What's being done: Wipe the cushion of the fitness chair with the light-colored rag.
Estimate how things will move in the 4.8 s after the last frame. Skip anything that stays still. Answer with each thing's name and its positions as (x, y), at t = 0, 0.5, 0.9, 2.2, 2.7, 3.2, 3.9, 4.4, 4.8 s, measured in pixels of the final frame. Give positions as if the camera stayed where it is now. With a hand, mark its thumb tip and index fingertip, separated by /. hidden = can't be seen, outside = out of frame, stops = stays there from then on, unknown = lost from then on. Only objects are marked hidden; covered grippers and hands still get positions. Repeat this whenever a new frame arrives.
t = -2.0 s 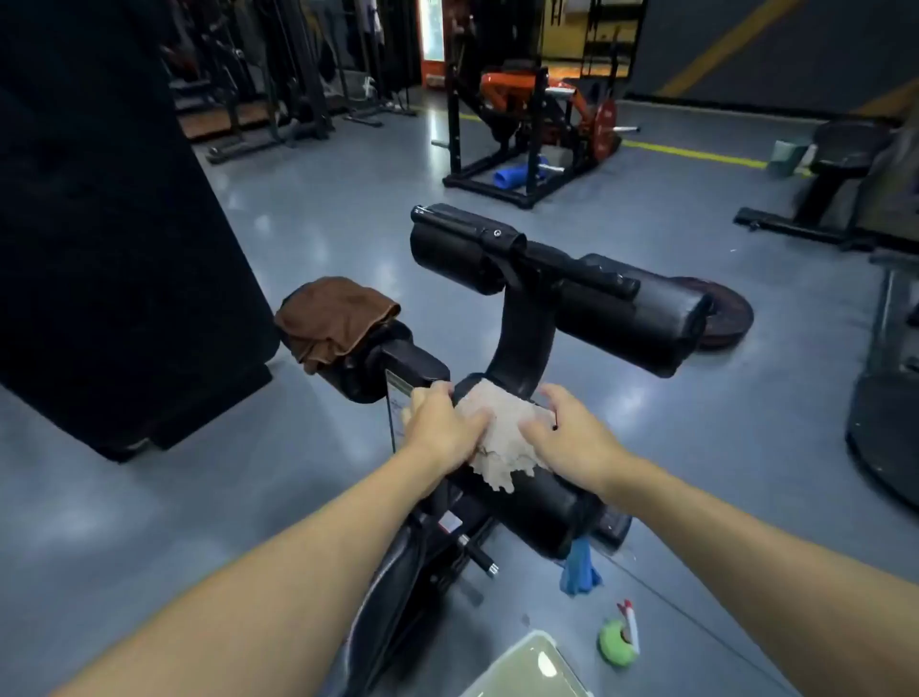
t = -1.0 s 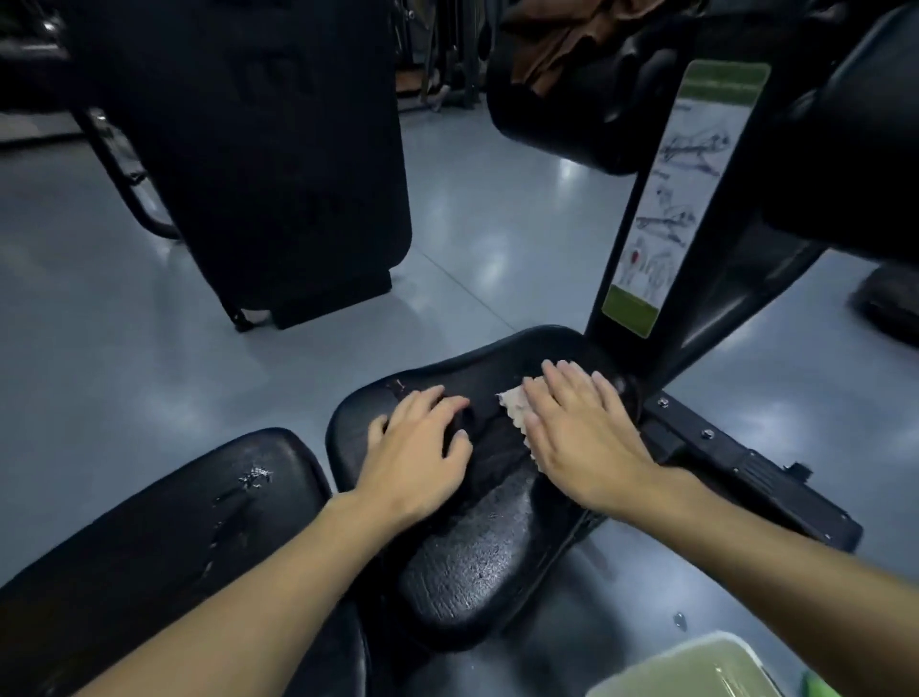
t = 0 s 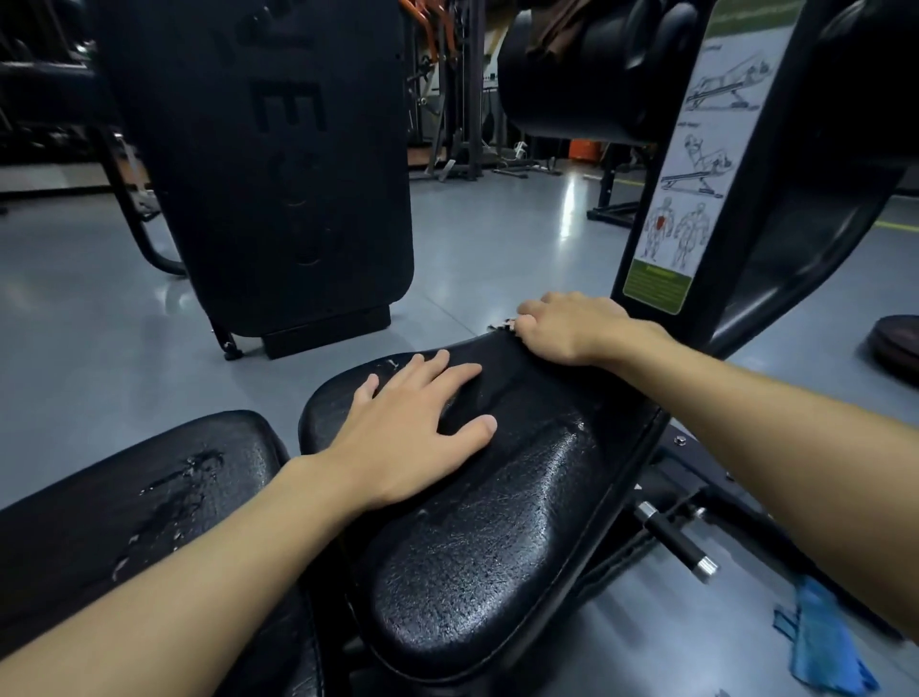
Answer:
light-colored rag: (510, 326) (563, 399) (480, 332) (467, 368) (485, 422) (422, 365) (429, 404) (400, 375) (449, 537)
left hand: (495, 416)/(482, 360) (471, 429)/(459, 381) (465, 446)/(456, 381) (397, 486)/(401, 412) (365, 507)/(369, 429) (364, 510)/(369, 432) (345, 521)/(345, 439) (342, 519)/(345, 442) (338, 524)/(334, 447)
right hand: (521, 316)/(525, 318) (587, 415)/(566, 355) (492, 328)/(497, 329) (477, 377)/(474, 358) (495, 430)/(485, 381) (435, 370)/(440, 360) (434, 421)/(426, 380) (391, 392)/(398, 377) (477, 608)/(439, 488)

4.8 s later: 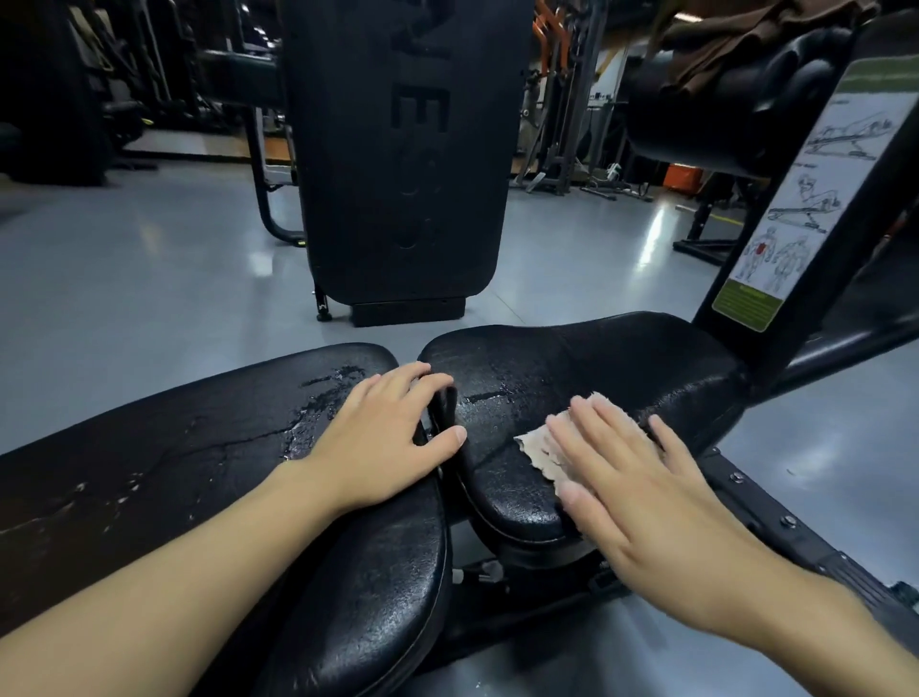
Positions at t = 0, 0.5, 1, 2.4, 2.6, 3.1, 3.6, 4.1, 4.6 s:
light-colored rag: (553, 444) (465, 346) (473, 382) (500, 435) (533, 486) (565, 442) (544, 434) (672, 347) (557, 424)
left hand: (462, 426)/(454, 379) (459, 425)/(450, 380) (458, 418)/(449, 378) (415, 406)/(430, 363) (442, 416)/(438, 383) (458, 414)/(441, 385) (456, 414)/(438, 378) (458, 418)/(437, 377) (430, 412)/(439, 370)
right hand: (575, 486)/(544, 415) (472, 348)/(473, 339) (480, 387)/(474, 365) (474, 489)/(457, 459) (531, 566)/(495, 501) (591, 399)/(562, 396) (507, 484)/(496, 450) (682, 348)/(681, 339) (505, 455)/(483, 401)

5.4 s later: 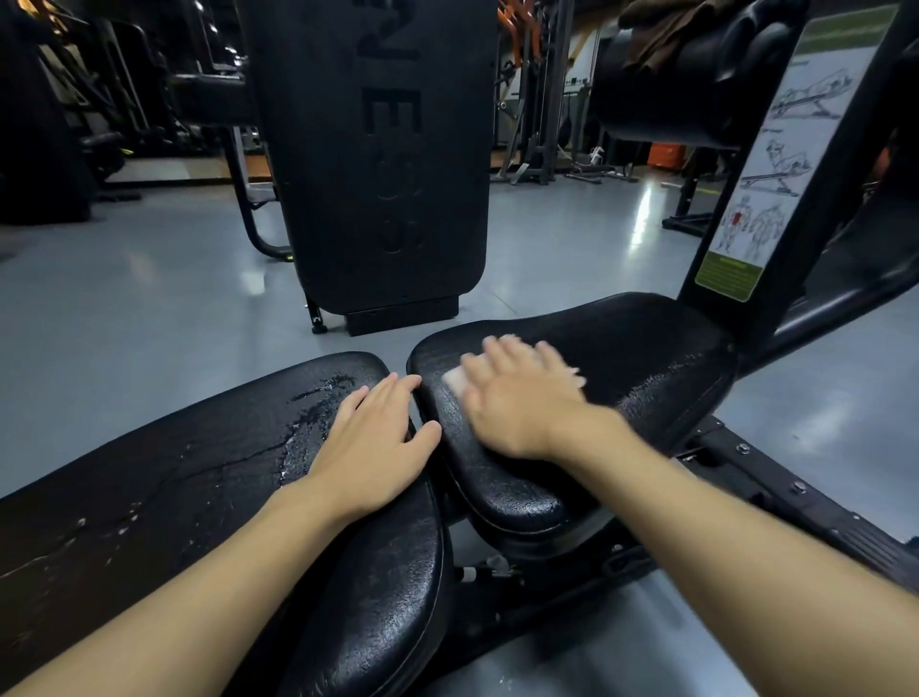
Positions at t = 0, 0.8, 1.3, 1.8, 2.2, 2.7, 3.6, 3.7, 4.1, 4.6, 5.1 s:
light-colored rag: (462, 379) (542, 317) (466, 327) (453, 409) (510, 496) (580, 474) (643, 418) (632, 429) (654, 415) (684, 391) (708, 340)
left hand: (429, 414)/(421, 369) (450, 408)/(429, 367) (430, 407)/(429, 369) (406, 411)/(414, 368) (483, 399)/(503, 372) (507, 409)/(522, 371) (528, 406)/(535, 371) (576, 414)/(577, 370) (591, 412)/(592, 363) (592, 411)/(592, 365) (605, 407)/(588, 352)
right hand: (468, 380)/(466, 349) (543, 313)/(559, 307) (473, 321)/(479, 319) (457, 418)/(441, 386) (518, 533)/(511, 469) (576, 486)/(620, 441) (643, 418)/(696, 399) (628, 431)/(685, 410) (650, 419)/(702, 390) (677, 402)/(730, 373) (702, 348)/(735, 336)

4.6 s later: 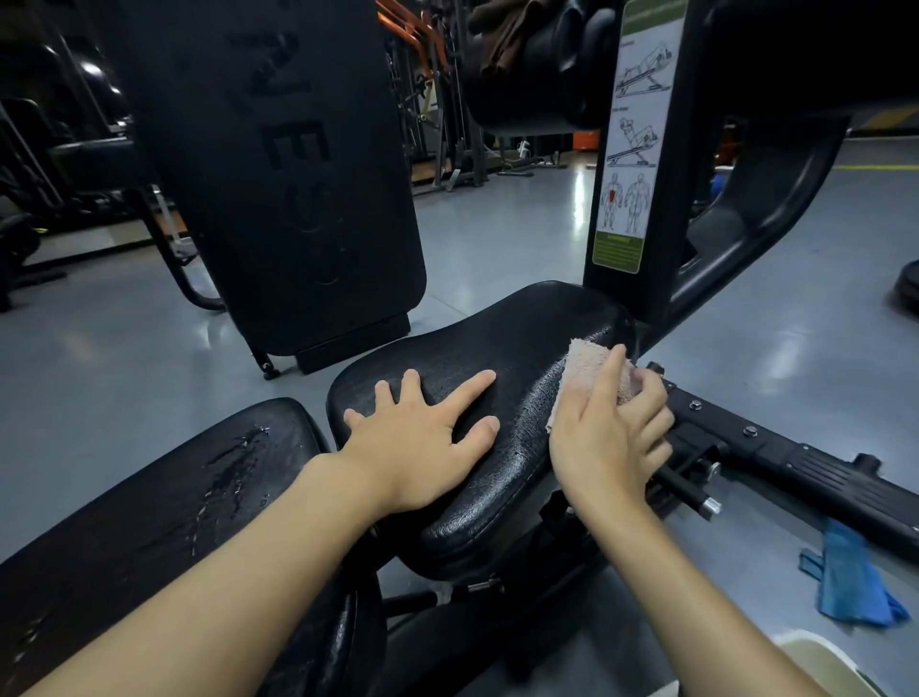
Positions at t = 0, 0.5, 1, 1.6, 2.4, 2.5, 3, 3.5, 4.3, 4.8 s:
light-colored rag: (589, 374) (606, 319) (579, 298) (559, 287) (534, 290) (512, 292) (543, 281) (492, 302) (338, 374) (359, 426)
left hand: (494, 416)/(493, 368) (507, 408)/(489, 355) (507, 407)/(487, 354) (483, 398)/(466, 354) (431, 408)/(374, 355) (432, 406)/(373, 354) (391, 422)/(358, 355) (380, 420)/(323, 391) (315, 473)/(284, 423) (348, 594)/(285, 473)
right hand: (582, 387)/(628, 347) (599, 328)/(630, 309) (580, 307)/(603, 291) (560, 290)/(580, 292) (533, 299)/(547, 285) (508, 289)/(532, 298) (465, 310)/(491, 325) (412, 330)/(437, 349) (307, 413)/(342, 433) (350, 499)/(379, 511)

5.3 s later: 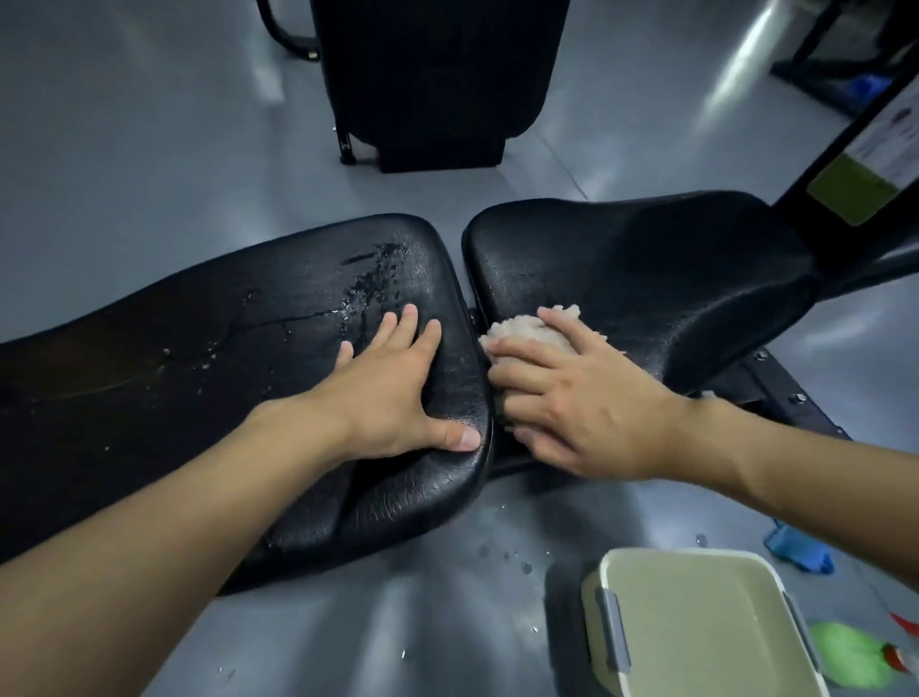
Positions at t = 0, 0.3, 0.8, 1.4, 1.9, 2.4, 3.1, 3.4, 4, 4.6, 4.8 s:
light-colored rag: (531, 333) (542, 367) (466, 384) (388, 315) (379, 376) (366, 468) (348, 269) (332, 239) (293, 506) (307, 311) (301, 255)
left hand: (483, 442)/(436, 312) (484, 441)/(460, 344) (353, 410)/(378, 413) (329, 467)/(343, 389) (308, 480)/(322, 393) (306, 478)/(317, 399) (278, 449)/(297, 374) (279, 451)/(297, 370) (268, 452)/(283, 382) (236, 454)/(253, 379) (241, 455)/(256, 376)
right hand: (520, 430)/(525, 421) (539, 450)/(534, 429) (461, 417)/(446, 386) (365, 330)/(384, 310) (346, 248)/(368, 213) (321, 537)/(340, 430) (322, 278)/(353, 253) (305, 251)/(342, 215) (292, 569)/(282, 467) (305, 326)/(307, 286) (284, 261)/(311, 235)

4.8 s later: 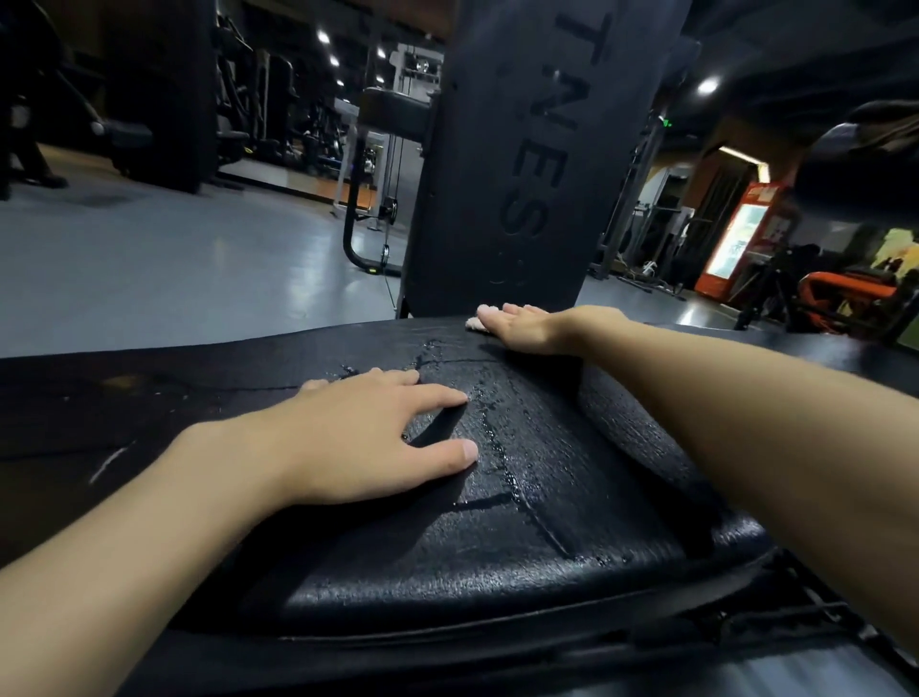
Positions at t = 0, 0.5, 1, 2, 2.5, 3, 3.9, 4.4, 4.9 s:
light-colored rag: (475, 323) (487, 370) (520, 464) (448, 427) (533, 509) (475, 446) (393, 323) (381, 383) (439, 552)
left hand: (483, 451)/(476, 387) (479, 446)/(465, 387) (442, 432)/(435, 382) (405, 435)/(423, 382) (386, 455)/(406, 416) (358, 453)/(384, 428) (352, 458)/(370, 398) (324, 421)/(334, 406) (445, 422)/(461, 406)
right hand: (474, 316)/(478, 315) (472, 397)/(462, 370) (553, 503)/(478, 447) (451, 473)/(417, 419) (504, 503)/(510, 448) (498, 495)/(519, 456) (388, 319)/(405, 312) (380, 393)/(369, 358) (539, 474)/(482, 400)

